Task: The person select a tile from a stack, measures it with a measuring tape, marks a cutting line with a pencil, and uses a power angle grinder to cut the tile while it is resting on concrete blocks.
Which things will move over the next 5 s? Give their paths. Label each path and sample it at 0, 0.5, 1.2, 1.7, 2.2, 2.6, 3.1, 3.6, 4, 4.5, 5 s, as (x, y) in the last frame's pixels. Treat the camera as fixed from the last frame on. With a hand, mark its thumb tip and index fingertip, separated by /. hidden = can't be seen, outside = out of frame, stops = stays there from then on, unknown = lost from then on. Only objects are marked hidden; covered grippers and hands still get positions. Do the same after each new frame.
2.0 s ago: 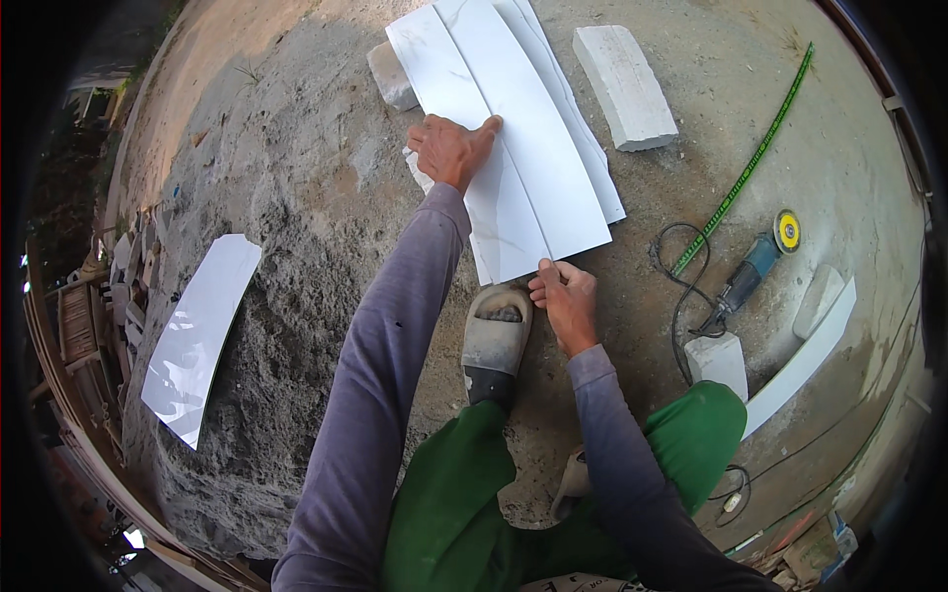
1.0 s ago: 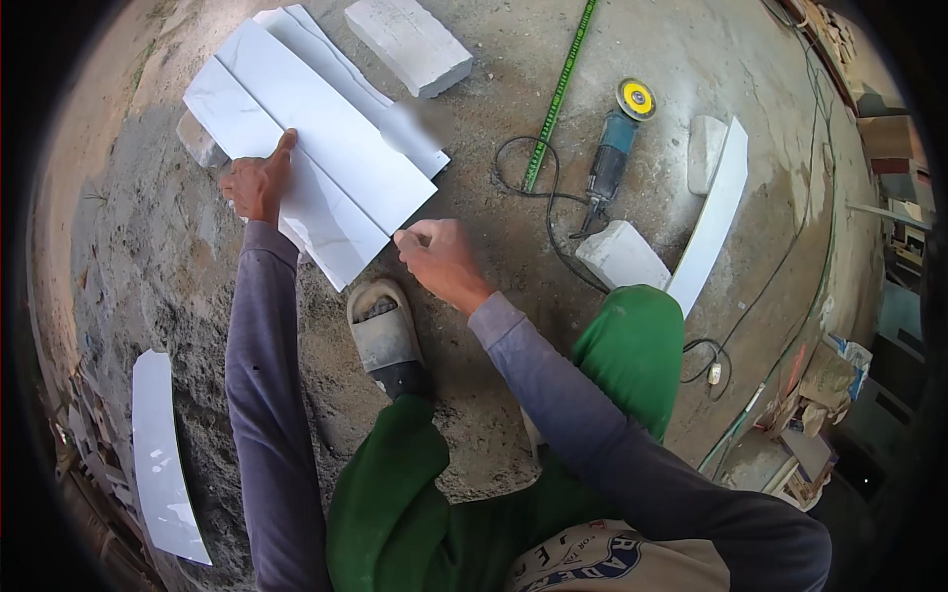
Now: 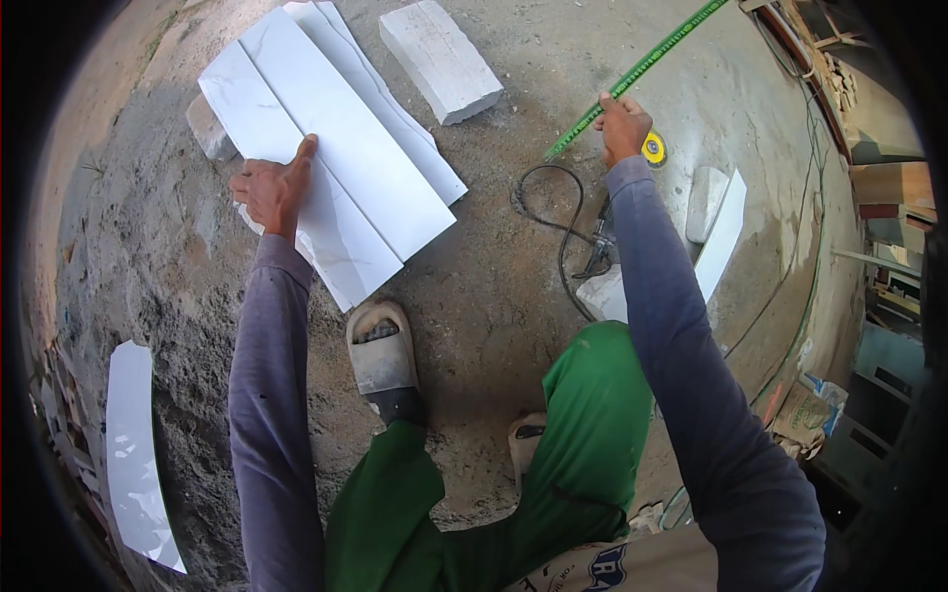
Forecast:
green measuring tape strip: (640, 70) (612, 82) (544, 128) (547, 147) (541, 153) (536, 154) stops
left hand: (313, 144)/(254, 171) (318, 142)/(249, 167) (338, 157)/(263, 165) (333, 156)/(260, 168) (325, 161)/(260, 175) (321, 161)/(260, 178) stops
right hand: (601, 92)/(603, 101) (548, 110)/(547, 118) (480, 159)/(484, 165) (481, 169)/(485, 176) (484, 171)/(486, 174) (475, 175)/(476, 181) (471, 180)/(470, 189) stops

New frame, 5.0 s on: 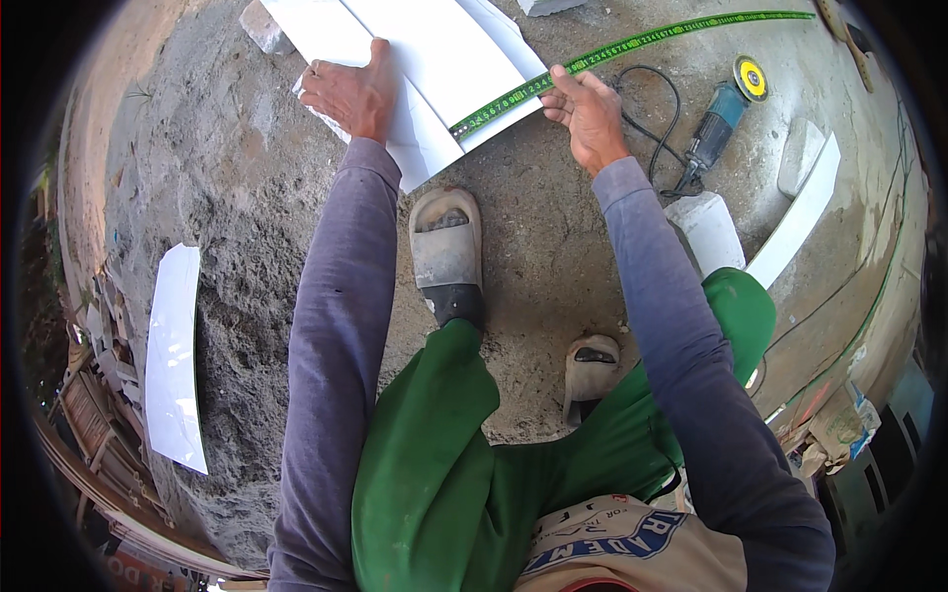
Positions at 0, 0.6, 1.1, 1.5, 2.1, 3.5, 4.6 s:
green measuring tape strip: (630, 44) (631, 45) (644, 32) outside hidden outside outside
narrow white marble tile strip: (363, 71) (362, 67) (349, 60) (344, 54) (334, 42) stops
left hand: (386, 47)/(320, 69) (385, 47)/(319, 70) (384, 50)/(315, 73) (387, 53)/(317, 70) (394, 56)/(322, 65) (394, 61)/(320, 69) (366, 26)/(295, 46)
right hand: (557, 69)/(556, 81) (557, 70)/(556, 83) (570, 55)/(569, 67) outside outside outside outside

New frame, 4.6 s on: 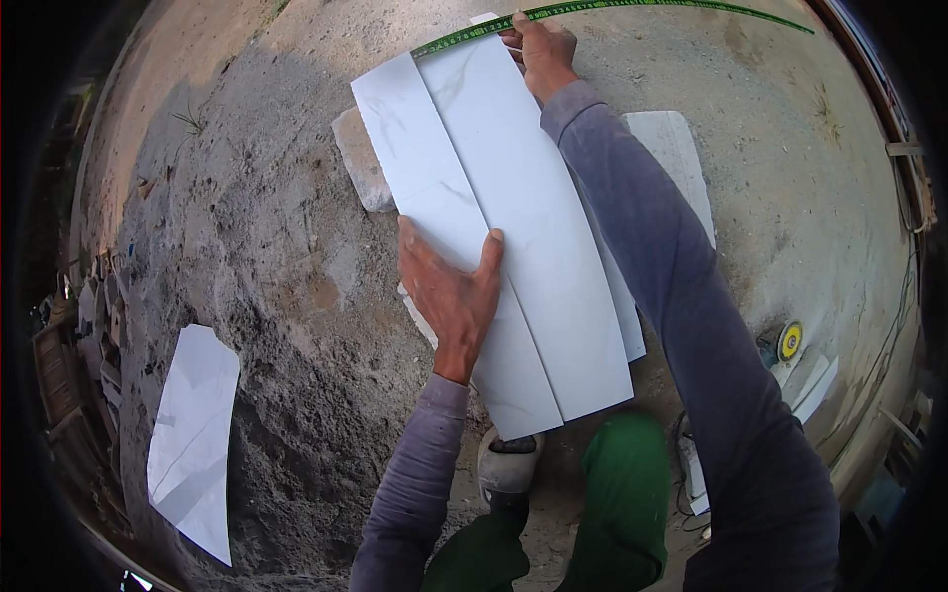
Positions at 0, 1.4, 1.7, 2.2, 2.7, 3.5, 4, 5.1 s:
green measuring tape strip: (607, 3) (604, 5) (609, 4) (609, 5) (605, 7) (585, 10) (679, 134) (707, 346)
narrow white marble tile strip: (450, 234) hidden (449, 235) (449, 236) (447, 235) (449, 235) (459, 260) (469, 286)
right hand: (516, 17)/(514, 24) (511, 17)/(512, 25) (512, 16)/(512, 25) (513, 17)/(514, 26) (512, 18)/(514, 28) (518, 16)/(516, 29) (652, 146)/(644, 147) (658, 363)/(646, 355)

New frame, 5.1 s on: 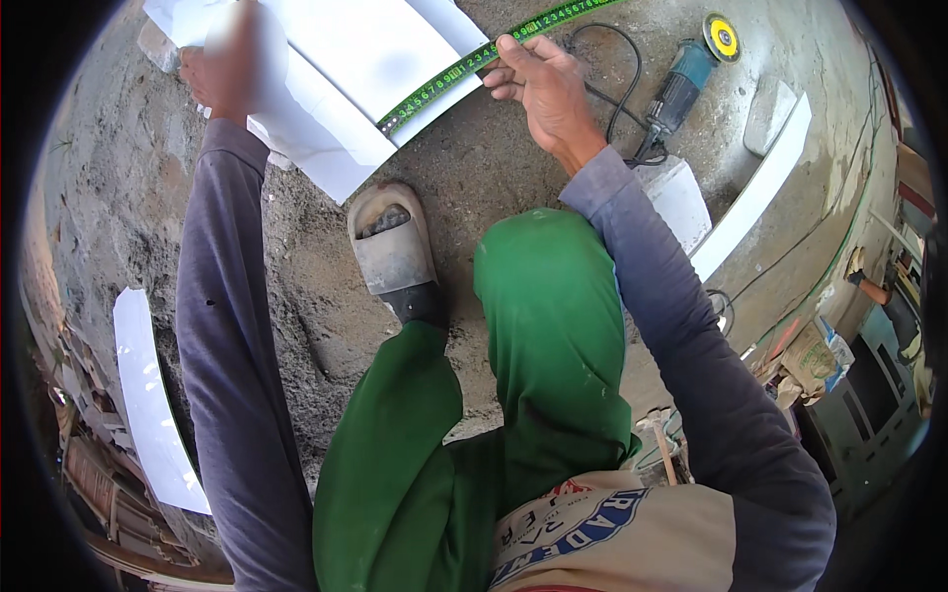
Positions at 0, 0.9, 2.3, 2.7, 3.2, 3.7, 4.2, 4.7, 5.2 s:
green measuring tape strip: (570, 10) (578, 6) outside outside outside outside outside outside outside
narrow white marble tile strip: (281, 86) (285, 92) (257, 78) (248, 73) (247, 69) (246, 68) (251, 67) (248, 52) (229, 50)
left hand: (252, 7)/(217, 40) (239, 13)/(186, 49) (249, 12)/(192, 51) (251, 13)/(184, 55) (250, 12)/(178, 61) (248, 11)/(183, 60) (251, 12)/(178, 61) (253, 13)/(182, 64) (259, 15)/(184, 65)
right hand: (504, 43)/(496, 52) (501, 43)/(497, 52) (499, 44)/(495, 61) (501, 45)/(494, 63) (500, 46)/(494, 63) (499, 48)/(492, 64) (500, 46)/(497, 64) outside unknown

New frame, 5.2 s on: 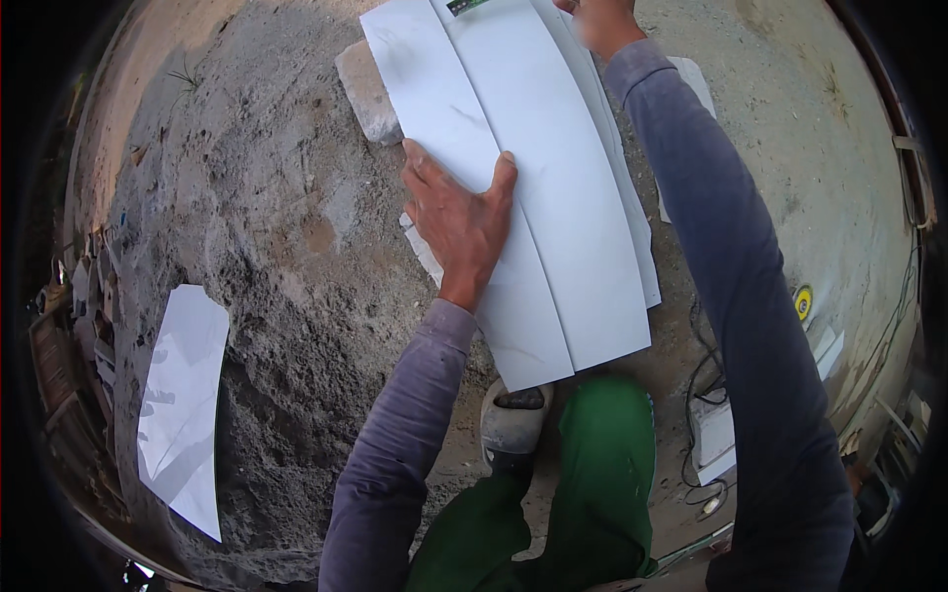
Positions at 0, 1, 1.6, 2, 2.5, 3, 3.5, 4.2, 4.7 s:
green measuring tape strip: (468, 4) outside outside outside outside outside outside outside (548, 65)
narrow white marble tile strip: (462, 178) (465, 147) (454, 153) (459, 149) (457, 150) (460, 150) (457, 150) (461, 152) (502, 244)

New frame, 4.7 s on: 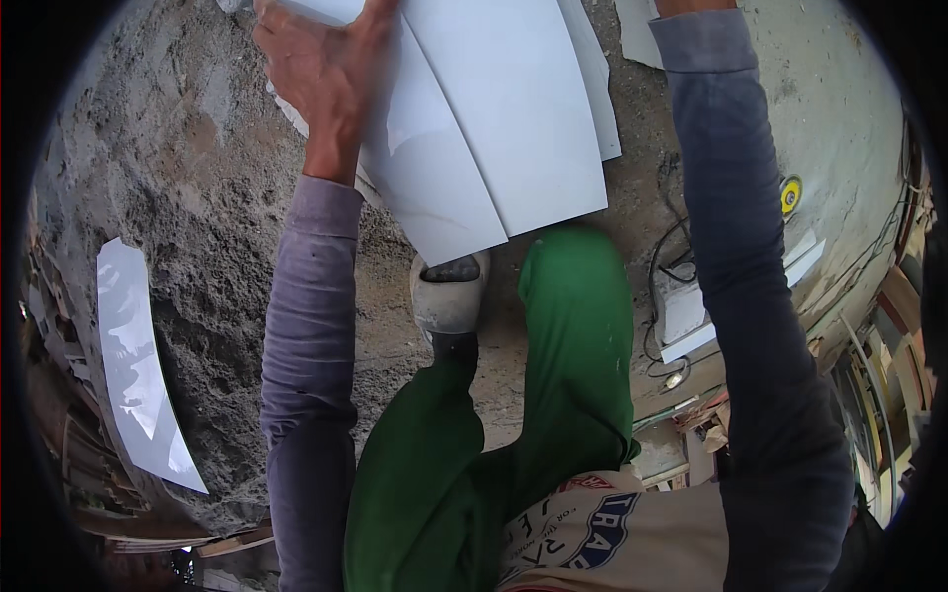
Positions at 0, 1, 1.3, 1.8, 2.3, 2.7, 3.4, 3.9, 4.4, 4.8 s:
green measuring tape strip: outside (561, 142) (565, 141) (576, 138) (748, 225) (740, 316) (781, 296) stops
teal angle grinder with yellow disc: (787, 200) (787, 200) (787, 200) (787, 200) (787, 200) (787, 200) (767, 257) (848, 446) (836, 415) (842, 398)
narrow white marble tile strip: (388, 81) (395, 113) (396, 119) (400, 115) (394, 76) stops

